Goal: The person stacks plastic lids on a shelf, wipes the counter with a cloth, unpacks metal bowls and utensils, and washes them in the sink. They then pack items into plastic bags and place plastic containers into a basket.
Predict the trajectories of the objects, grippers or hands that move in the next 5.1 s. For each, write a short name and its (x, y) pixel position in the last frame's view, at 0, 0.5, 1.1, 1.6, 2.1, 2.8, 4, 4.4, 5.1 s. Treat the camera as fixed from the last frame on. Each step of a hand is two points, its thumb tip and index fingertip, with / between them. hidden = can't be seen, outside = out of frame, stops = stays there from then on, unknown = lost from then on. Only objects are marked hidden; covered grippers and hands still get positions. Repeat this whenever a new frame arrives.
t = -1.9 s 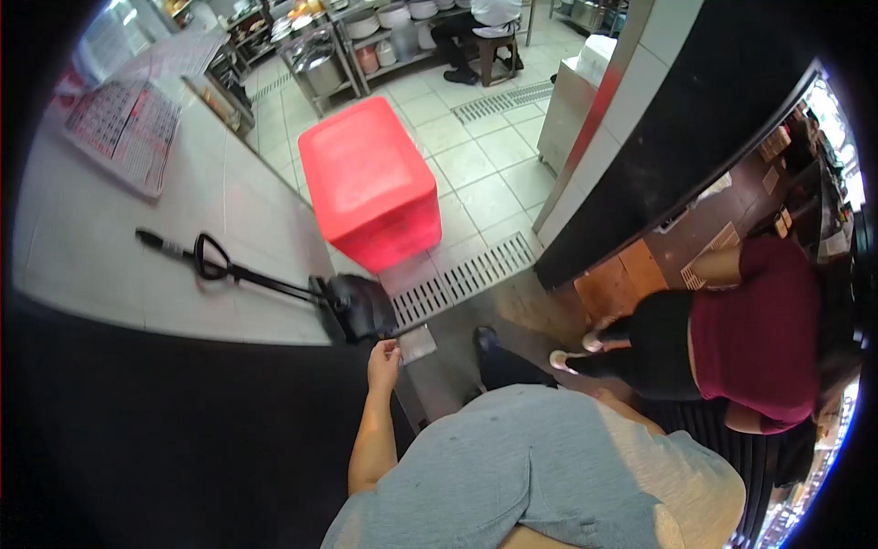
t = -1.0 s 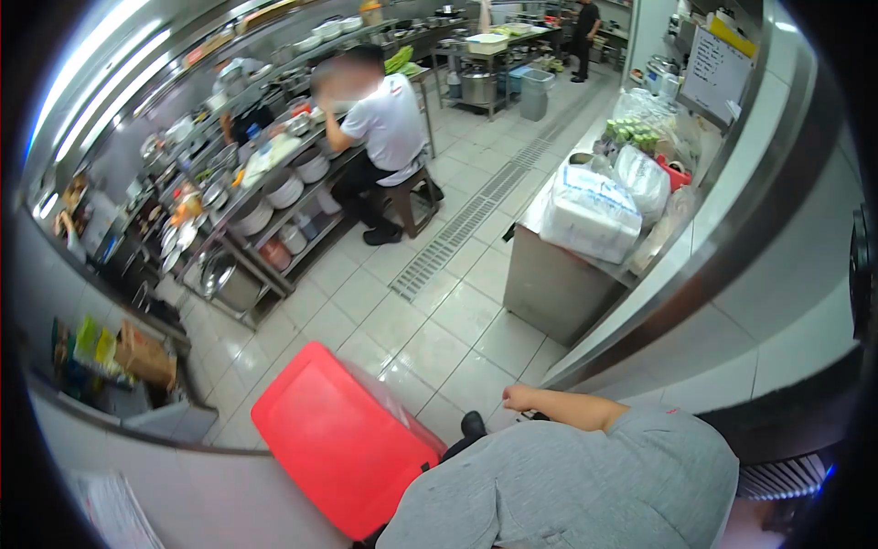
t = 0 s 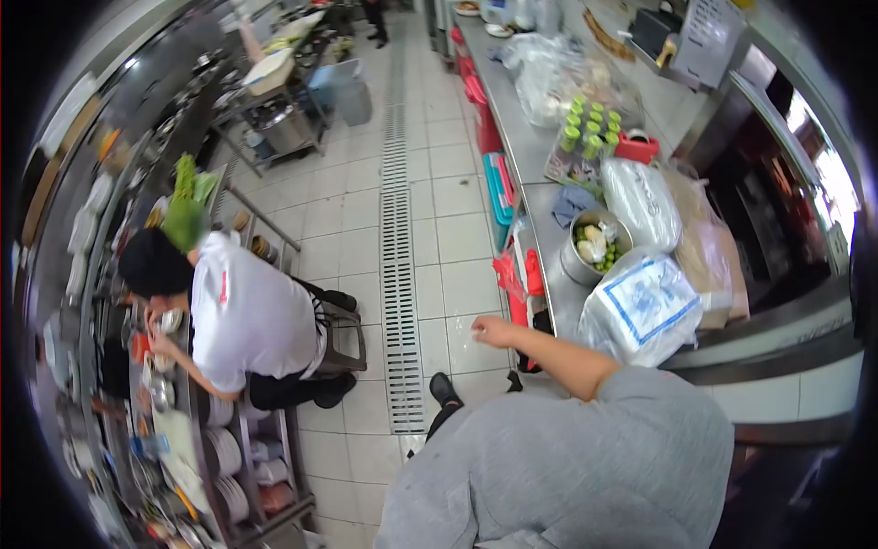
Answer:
left hand: (418, 494)/(411, 496) (348, 292)/(342, 294) (353, 237)/(343, 230) (380, 136)/(379, 136) (489, 53)/(495, 44) (515, 6)/(523, 4) outside outside outside
right hand: (472, 339)/(473, 329) (485, 245)/(496, 235) (495, 133)/(504, 130) (473, 113)/(488, 109) (486, 81)/(493, 84) outside outside outside outside

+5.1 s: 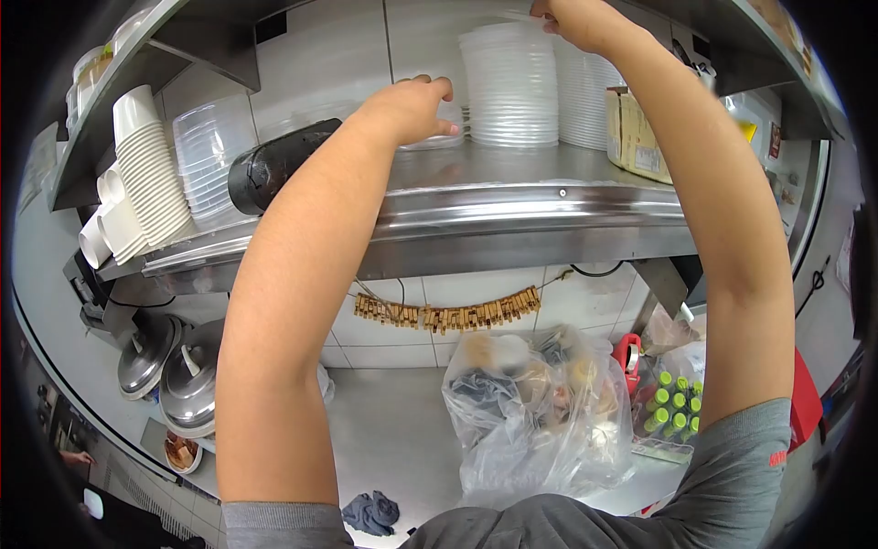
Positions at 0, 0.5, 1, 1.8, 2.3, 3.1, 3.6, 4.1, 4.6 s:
blue cleaning cloth: (370, 512) (370, 512) (370, 512) (370, 512) (370, 512) (380, 505) (309, 391) (524, 144) (520, 225)
clear plastic lid: (514, 19) (497, 8) (447, 9) hidden hidden hidden hidden hidden hidden
left hand: (448, 132)/(445, 96) (439, 44)/(420, 22) (387, 16)/outside (440, 13)/outside (523, 22)/(506, 9) (396, 518)/(376, 494) (320, 462)/(258, 430) (535, 151)/(505, 147) (542, 253)/(561, 224)
right hand: (559, 32)/(548, 23) outside (528, 5)/outside (500, 65)/(509, 60) (646, 392)/(646, 379) (585, 448)/(580, 433) (619, 445)/(615, 436) (662, 458)/(657, 452) (625, 466)/(622, 458)

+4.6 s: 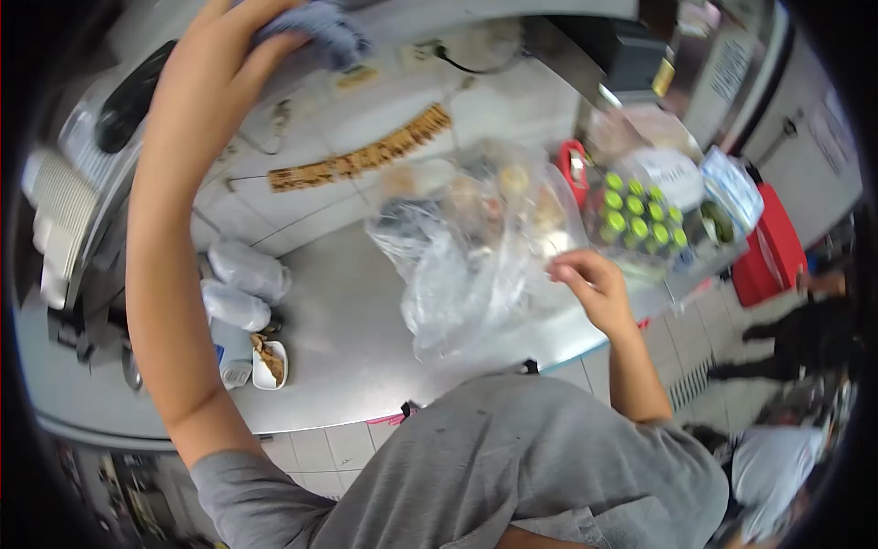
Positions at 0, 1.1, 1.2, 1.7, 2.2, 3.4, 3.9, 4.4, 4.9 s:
blue cleaning cloth: (321, 30) (584, 312) stops
large clear plastic bag: (469, 244) (431, 249) (424, 236) (416, 250) (460, 263) (409, 257) stops
steel thermos jug with black lid: hidden (435, 248) (435, 248) (407, 224) (379, 240) (244, 315) (257, 311) (267, 295) (271, 276)
bottle covered with a blue-printed plastic bag: (236, 307) (236, 307) (236, 307) (236, 307) (236, 307) (236, 307) (241, 300) (237, 330) (236, 339)
left hand: (286, 33)/(305, 2) (329, 214)/(322, 219) (314, 195)/(301, 197) (353, 234)/(364, 194) (365, 275)/(371, 258) (234, 390)/(221, 393) (217, 306)/(205, 294) (215, 331)/(202, 316) (226, 261)/(223, 250)
right hand: (561, 273)/(556, 263) (449, 258)/(441, 228) (454, 207)/(444, 177) (421, 223)/(423, 196) (393, 248)/(400, 239) (254, 305)/(265, 304) (262, 306)/(276, 306) (271, 293)/(284, 294) (272, 274)/(285, 278)

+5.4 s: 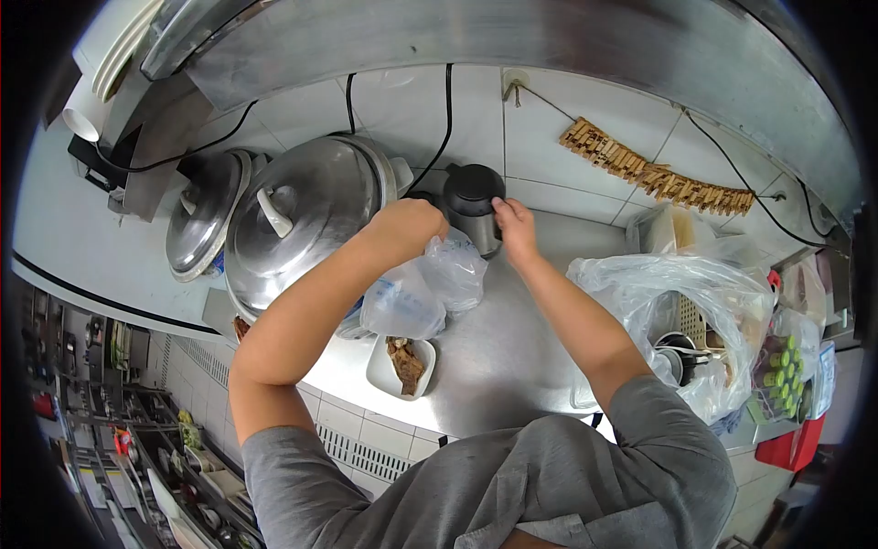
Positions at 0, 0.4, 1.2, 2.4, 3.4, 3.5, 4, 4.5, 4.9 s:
large clear plastic bag: (679, 327) (679, 327) (669, 347) (684, 351) (669, 347) stops
steel thermos jug with black lid: (475, 203) (439, 192) (441, 183) stops
bottle covered with a clear plastic bag: (453, 269) (440, 262) (443, 250) stops
steel pot with nested metal bowls: (674, 360) (674, 360) (674, 371) (652, 429) (489, 401) stops
white plastic rice paddle: hidden hidden (696, 356) (665, 394) (489, 379) (487, 382) (455, 383) (393, 431) (411, 430)
metal tongs: hidden hidden hidden (707, 370) (504, 409) stops
left hand: (418, 245)/(436, 238) (409, 239)/(427, 224) (678, 342)/(677, 333) (640, 409)/(631, 389) (479, 374)/(478, 364) (477, 367)/(480, 369) (476, 389)/(461, 364) (387, 402)/(397, 401) (400, 409)/(414, 409)
right hand: (494, 198)/(498, 215) (457, 216)/(472, 210) (648, 452)/(659, 438) (750, 364)/(742, 340) (498, 374)/(510, 352) (494, 377)/(502, 359) (460, 391)/(458, 373) (463, 419)/(466, 414) (462, 416)/(462, 413)

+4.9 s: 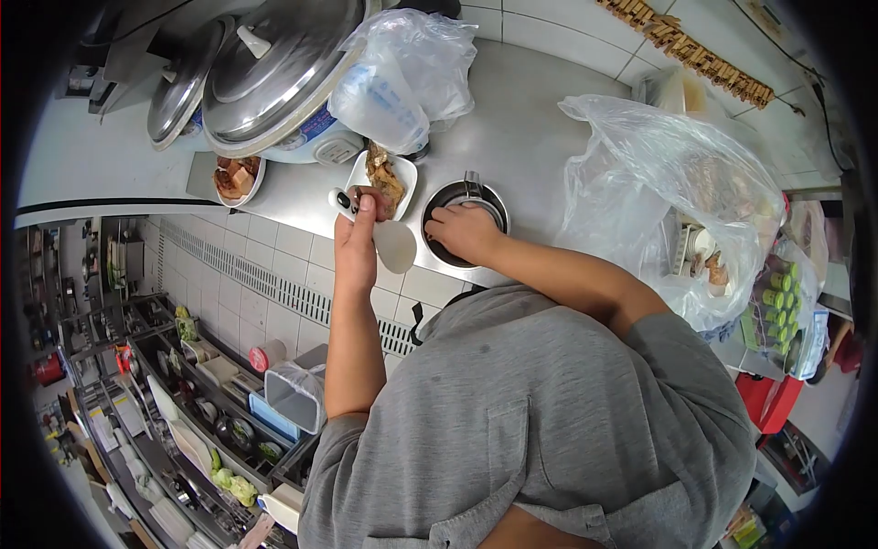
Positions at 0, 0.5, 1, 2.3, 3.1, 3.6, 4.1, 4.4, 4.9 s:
white plastic rice paddle: (376, 231) (426, 190) (464, 181) (469, 193) stops
metal tongs: (472, 185) (472, 185) (497, 183) (432, 183) (298, 230) (300, 203) (325, 191) stops
small metal spoon: hidden hidden hidden (546, 199) (518, 189) (319, 189) (330, 186) stops
long metal spoon: hidden hidden hidden (410, 238) (321, 269) (308, 244) (301, 228) (282, 186) (260, 207)
left hand: (362, 196)/(379, 202) (458, 193)/(438, 182) (466, 202)/(449, 172) (437, 159)/(440, 153) (288, 206)/(298, 202) (302, 184)/(292, 190) (295, 168)/(294, 177) (281, 190)/(282, 189) (263, 205)/(265, 202)
right hand: (441, 237)/(441, 234) (502, 188)/(513, 173) (481, 186)/(495, 179) (542, 179)/(533, 186) (508, 176)/(502, 176) (318, 219)/(319, 216) (323, 223)/(316, 214) (460, 225)/(465, 208) (476, 259)/(497, 232)

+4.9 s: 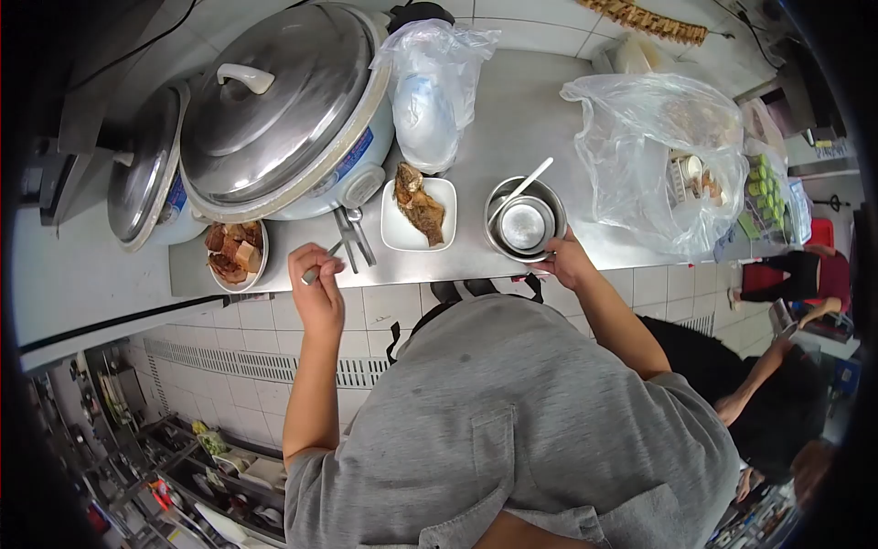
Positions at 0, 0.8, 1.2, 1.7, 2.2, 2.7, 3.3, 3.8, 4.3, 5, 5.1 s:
steel pot with nested metal bowls: (525, 221) (438, 283) (391, 333) (349, 375) (426, 455) (384, 505) (291, 475) (235, 466) (180, 422) (131, 401) (126, 397)
white plastic rice paddle: (521, 188) (410, 253) (344, 295) (297, 359) (404, 472) (365, 515) (273, 477) (218, 462) (169, 415) (124, 396) (119, 392)
long metal spoon: (322, 264) (384, 242) hidden hidden hidden hidden hidden hidden hidden hidden hidden
left hand: (328, 259)/(324, 257) (389, 263)/(374, 261) (292, 356)/(252, 366) (291, 430)/(265, 432) (455, 500)/(449, 499) (446, 548)/outside (342, 518)/(339, 518) (255, 485)/(248, 483) (208, 474)/(206, 471) (231, 470)/(236, 472) (216, 460)/(220, 462)
right hand: (544, 247)/(547, 219) (473, 294)/(441, 241) (423, 334)/(383, 296) (364, 374)/(329, 356) (421, 453)/(399, 450) (383, 505)/(366, 500) (293, 479)/(275, 464) (235, 470)/(223, 453) (180, 429)/(173, 412) (129, 403)/(127, 392) (124, 398)/(123, 388)

